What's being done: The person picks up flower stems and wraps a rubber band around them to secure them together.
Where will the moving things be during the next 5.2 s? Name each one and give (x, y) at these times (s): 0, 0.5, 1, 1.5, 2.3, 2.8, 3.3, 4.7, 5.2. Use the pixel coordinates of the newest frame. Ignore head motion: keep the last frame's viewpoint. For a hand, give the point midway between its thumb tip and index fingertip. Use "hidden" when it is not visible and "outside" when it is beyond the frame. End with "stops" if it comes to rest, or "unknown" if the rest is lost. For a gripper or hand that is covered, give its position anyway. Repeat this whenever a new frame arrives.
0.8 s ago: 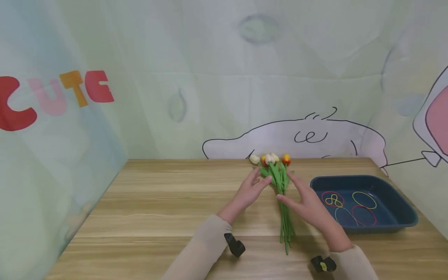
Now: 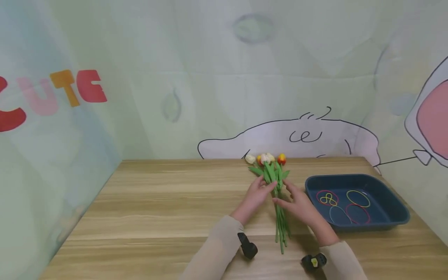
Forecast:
bunch of artificial tulips: (277, 191) (277, 191) (277, 192) (277, 192) (275, 193) (274, 193) (271, 191) (263, 184) (260, 184)
left hand: (260, 176) (265, 181) (272, 188) (272, 191) (271, 194) (271, 195) (269, 192) (262, 189) (258, 187)
right hand: (270, 186) (269, 188) (269, 193) (270, 197) (269, 197) (268, 197) (265, 195) (325, 179) (330, 190)

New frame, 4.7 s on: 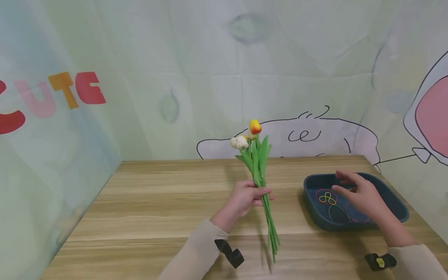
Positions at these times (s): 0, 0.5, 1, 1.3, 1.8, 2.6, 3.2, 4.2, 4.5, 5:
bunch of artificial tulips: (261, 184) (257, 184) (256, 185) (255, 185) (257, 187) (255, 187) (251, 184) (243, 180) (241, 179) (245, 180)
light blue rubber band: (339, 215) (339, 215) (339, 215) (339, 215) (338, 215) (338, 213) (334, 195) (304, 203) (294, 206) (282, 207)
left hand: (261, 188) (256, 187) (255, 187) (255, 188) (256, 190) (254, 188) (251, 185) (243, 179) (240, 177) (244, 178)
right hand: (324, 178) (329, 189) (328, 200) (327, 203) (327, 206) (328, 202) (328, 186) (298, 197) (289, 199) (280, 198)

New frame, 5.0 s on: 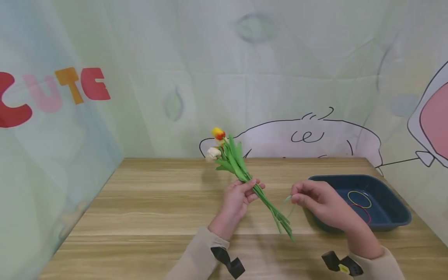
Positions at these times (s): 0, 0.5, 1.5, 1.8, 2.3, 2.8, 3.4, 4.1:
bunch of artificial tulips: (249, 179) (262, 188) (278, 200) (280, 202) (285, 206) (273, 198) (252, 182) (234, 170)
light blue rubber band: (286, 207) (283, 209) (286, 211) (288, 211) (292, 208) (290, 208) (272, 197) (248, 195)
left hand: (247, 178) (260, 186) (278, 202) (281, 205) (285, 209) (273, 202) (247, 179) (233, 168)
right hand: (284, 198) (278, 197) (273, 196) (274, 193) (280, 187) (296, 188) (287, 199) (231, 227)

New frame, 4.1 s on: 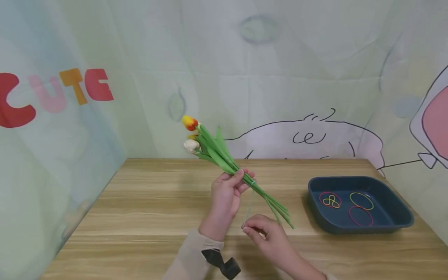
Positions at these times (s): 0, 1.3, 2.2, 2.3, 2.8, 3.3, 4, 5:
bunch of artificial tulips: (237, 170) (246, 176) (223, 164) (226, 164) (234, 169) (224, 169) (235, 169) (229, 174)
light blue rubber band: (251, 196) (259, 196) (246, 189) (252, 195) (260, 204) (251, 191) (256, 199) (243, 207)
left hand: (235, 169) (240, 172) (226, 165) (228, 166) (234, 171) (221, 166) (238, 173) (225, 169)
right hand: (234, 228) (266, 203) (259, 208) (267, 203) (280, 195) (248, 208) (251, 208) (249, 234)

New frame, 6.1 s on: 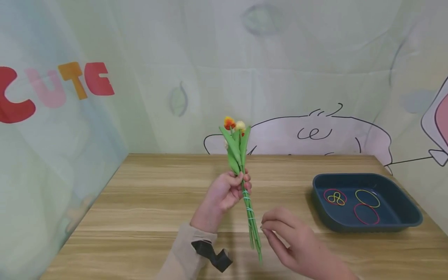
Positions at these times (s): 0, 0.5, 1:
bunch of artificial tulips: (243, 178) (252, 184) (253, 183)
left hand: (237, 172) (247, 178) (248, 180)

